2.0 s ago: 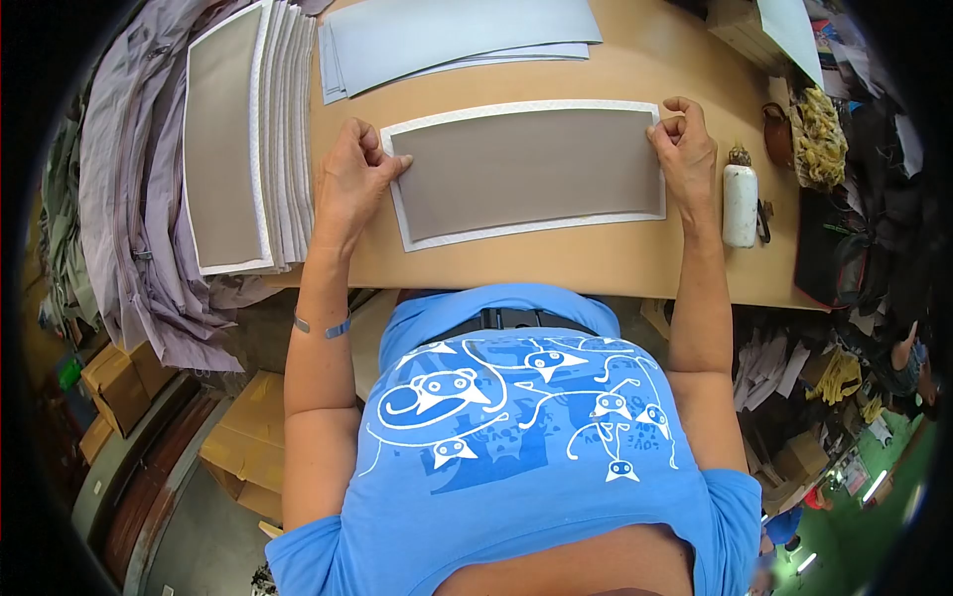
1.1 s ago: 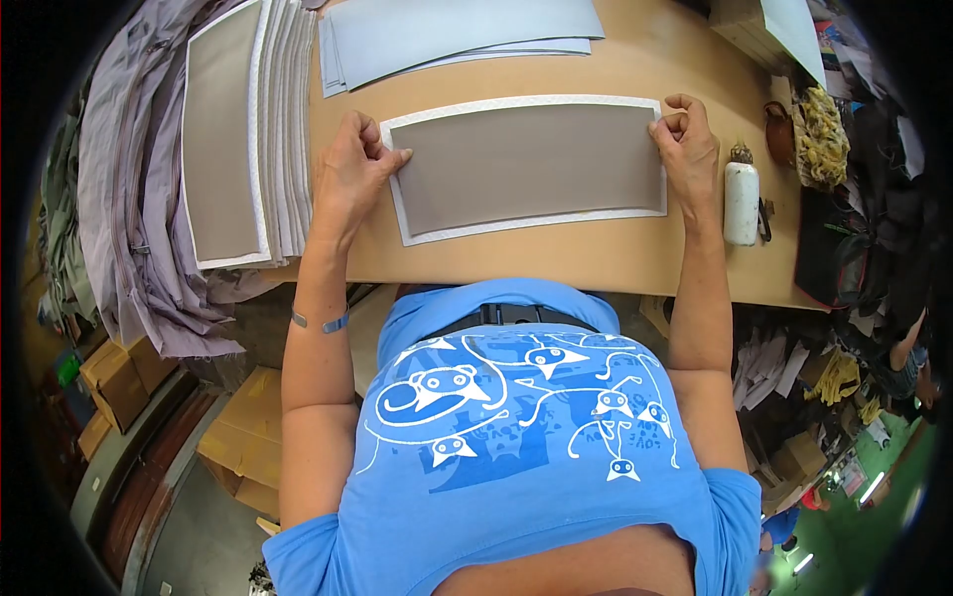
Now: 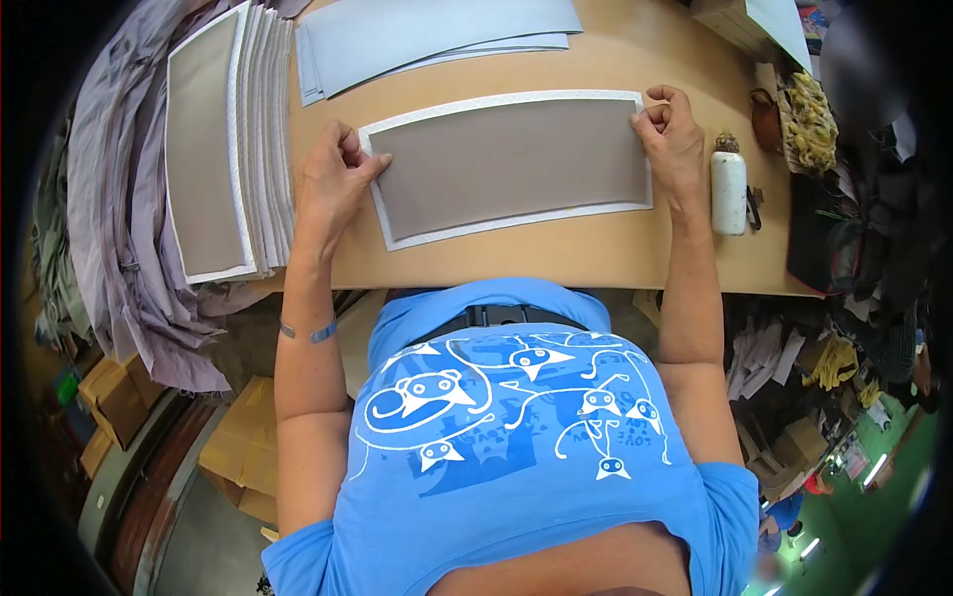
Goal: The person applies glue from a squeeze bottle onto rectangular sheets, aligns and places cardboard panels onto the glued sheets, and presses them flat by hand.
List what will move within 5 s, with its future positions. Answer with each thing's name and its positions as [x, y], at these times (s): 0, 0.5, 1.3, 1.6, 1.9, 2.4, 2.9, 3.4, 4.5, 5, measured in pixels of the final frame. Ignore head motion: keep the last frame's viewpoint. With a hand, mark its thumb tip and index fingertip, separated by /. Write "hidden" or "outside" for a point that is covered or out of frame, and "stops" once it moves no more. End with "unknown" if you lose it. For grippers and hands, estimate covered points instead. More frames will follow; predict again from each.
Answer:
gray panel with pale blue back: [508, 161] [506, 162] [508, 162] [510, 160] [513, 155] [511, 156] [499, 162] [504, 158] [331, 95] [203, 146]
white backing sheet: [508, 161] [508, 161] [508, 161] [508, 161] [508, 161] [508, 161] [508, 161] [508, 161] [333, 95] [201, 147]
left hand: [384, 159]/[354, 157] [383, 158]/[355, 154] [378, 163]/[353, 151] [434, 177]/[433, 140] [493, 203]/[487, 131] [491, 203]/[481, 126] [457, 216]/[426, 129] [451, 220]/[433, 138] [280, 167]/[311, 93] [176, 208]/[172, 166]
right hand: [637, 117]/[650, 96] [638, 115]/[650, 94] [637, 115]/[649, 96] [636, 115]/[648, 95] [638, 116]/[653, 93] [547, 164]/[583, 97] [516, 167]/[552, 101] [568, 161]/[613, 105] [630, 160]/[671, 115] [612, 153]/[651, 115]

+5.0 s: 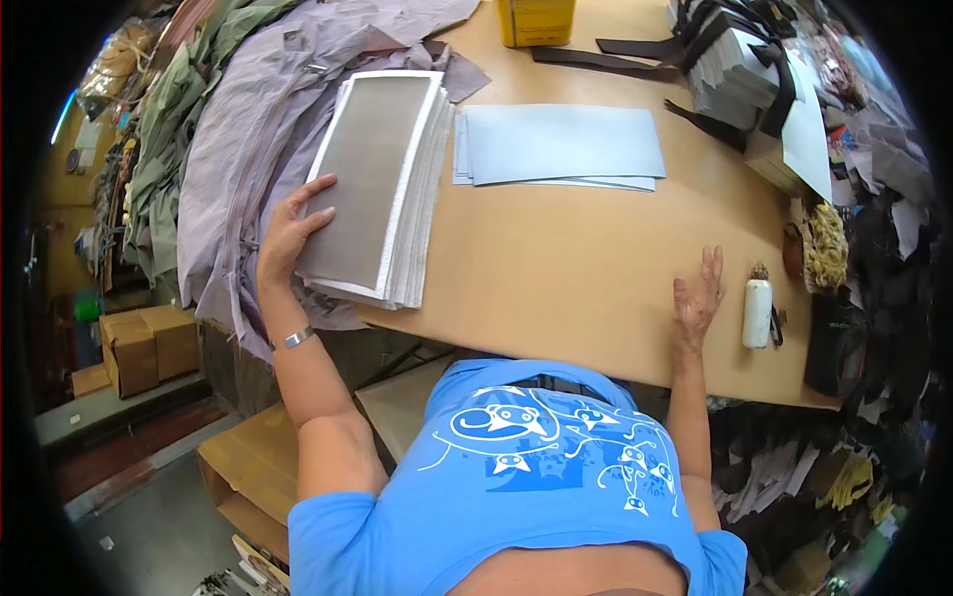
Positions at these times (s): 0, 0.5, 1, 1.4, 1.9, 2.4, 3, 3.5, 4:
gray panel with pale blue back: [366, 179] [363, 158] [367, 154] [364, 174] stops
white backing sheet: [366, 179] [364, 158] [368, 154] [364, 174] stops
white backing sheet: [806, 131] [806, 131] [824, 113] [691, 193] [595, 244] [592, 242] [601, 253] stops
gray panel with pale blue back: [563, 143] [563, 143] [563, 143] [563, 143] [563, 143] [572, 143] [584, 233] [581, 249] [593, 247]
gray panel with pale blue back: hidden hidden hidden hidden hidden [609, 181] [609, 181] [571, 161] [540, 124]
left hand: [330, 217]/[335, 181] [367, 196]/[353, 158] [383, 193]/[366, 157] [573, 251]/[566, 203] [531, 224]/[537, 171] [560, 170]/[570, 153] [583, 287]/[608, 273] [633, 189]/[620, 153] [571, 209]/[574, 174]
right hand: [674, 277]/[705, 249] [771, 193]/[799, 163] [846, 146]/[845, 142] [628, 205]/[624, 199] [627, 272]/[655, 239] [627, 272]/[657, 240] [711, 257]/[705, 242] [667, 252]/[680, 216] [680, 258]/[694, 225]

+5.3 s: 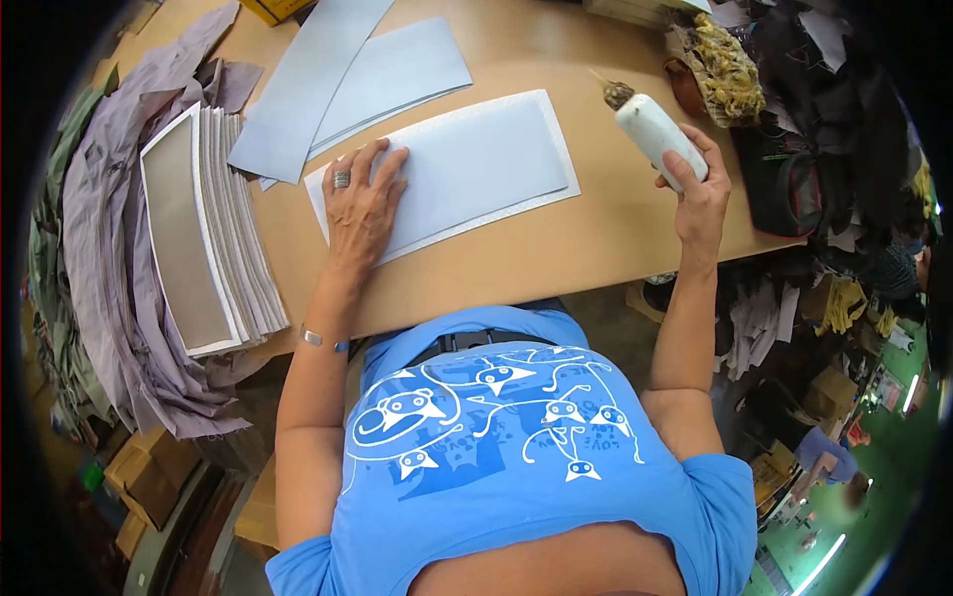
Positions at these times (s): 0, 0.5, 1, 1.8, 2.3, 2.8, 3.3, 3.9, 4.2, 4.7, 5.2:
gray panel with pale blue back: [450, 171] [447, 172] [437, 169] [430, 175] [431, 180] [433, 178] stops
white glue squeeze bottle: [657, 137] [626, 116] [637, 104] [624, 110] [630, 110] [621, 105] [618, 109] [619, 122] [614, 116] [618, 131] [631, 166]
left hand: [399, 183]/[402, 152] [466, 173]/[478, 136] [508, 173]/[514, 137] [507, 173]/[514, 138] [506, 172]/[517, 137] [504, 170]/[523, 139] [505, 171]/[524, 141] [506, 171]/[515, 136] stops
right hand: [664, 153]/[678, 130] [632, 122]/[646, 100] [646, 118]/[668, 90] [635, 113]/[653, 97] [640, 109]/[655, 92] [629, 104]/[647, 84] [625, 109]/[642, 87] [623, 129]/[643, 104] [618, 121]/[639, 99] [621, 136]/[643, 112] [636, 171]/[656, 147]

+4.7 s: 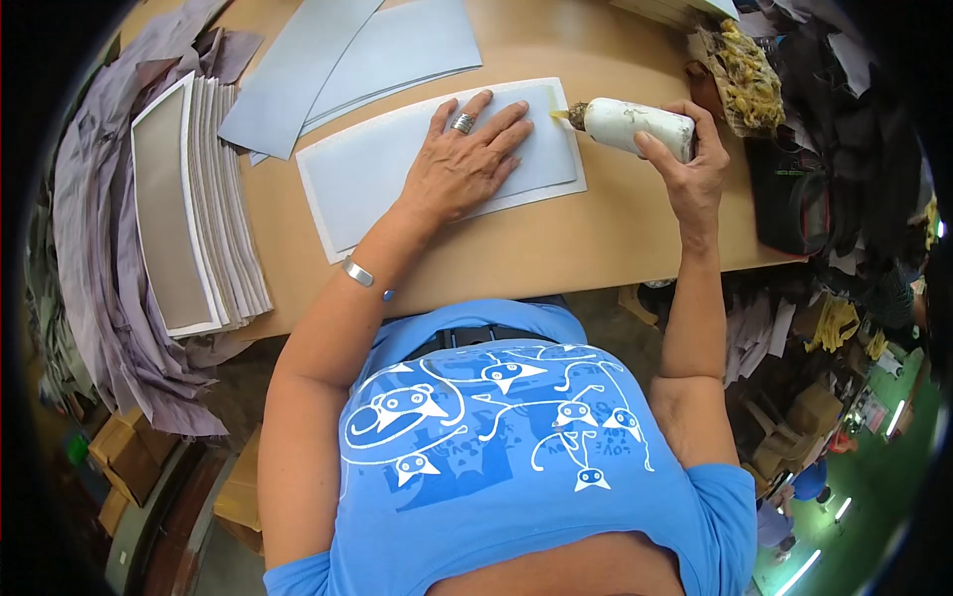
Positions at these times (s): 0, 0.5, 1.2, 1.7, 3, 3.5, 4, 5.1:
white glue squeeze bottle: [634, 128] [645, 167] [637, 161] [644, 175] [620, 237] [634, 235] [630, 246] [556, 252]
right hand: [638, 133]/[662, 111] [650, 172]/[673, 149] [641, 168]/[668, 149] [646, 181]/[674, 168] [619, 246]/[656, 231] [636, 246]/[668, 233] [634, 256]/[666, 241] [552, 265]/[595, 240]

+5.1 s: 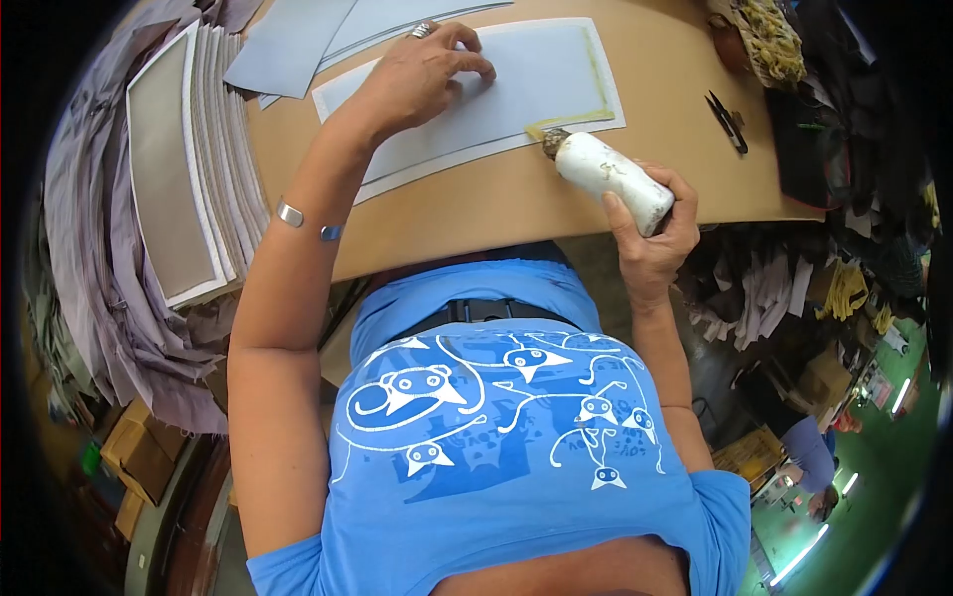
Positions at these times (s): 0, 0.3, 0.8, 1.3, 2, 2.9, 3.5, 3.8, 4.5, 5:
gray panel with pale blue back: [474, 98] [465, 100] [461, 97] [458, 97] [465, 98] [454, 99] [450, 99] [445, 98] stops
white glue squeeze bottle: [609, 179] [556, 182] [460, 192] [441, 182] [661, 84] [590, 74] [474, 80] [417, 89] [383, 106] [394, 135]
left hand: [444, 81]/[482, 71] [426, 85]/[466, 69] [433, 89]/[447, 69] [428, 83]/[442, 68] [333, 124]/[340, 102] [333, 131]/[334, 112] [334, 136]/[333, 117] [333, 136]/[329, 120] [332, 133]/[308, 112] [313, 140]/[322, 105]
right hand: [605, 193]/[649, 167] [551, 201]/[595, 163] [464, 213]/[487, 166] [448, 192]/[471, 147] [674, 86]/[699, 86] [585, 81]/[630, 66] [471, 99]/[508, 56] [414, 107]/[444, 59] [384, 124]/[398, 71] [401, 148]/[409, 98]

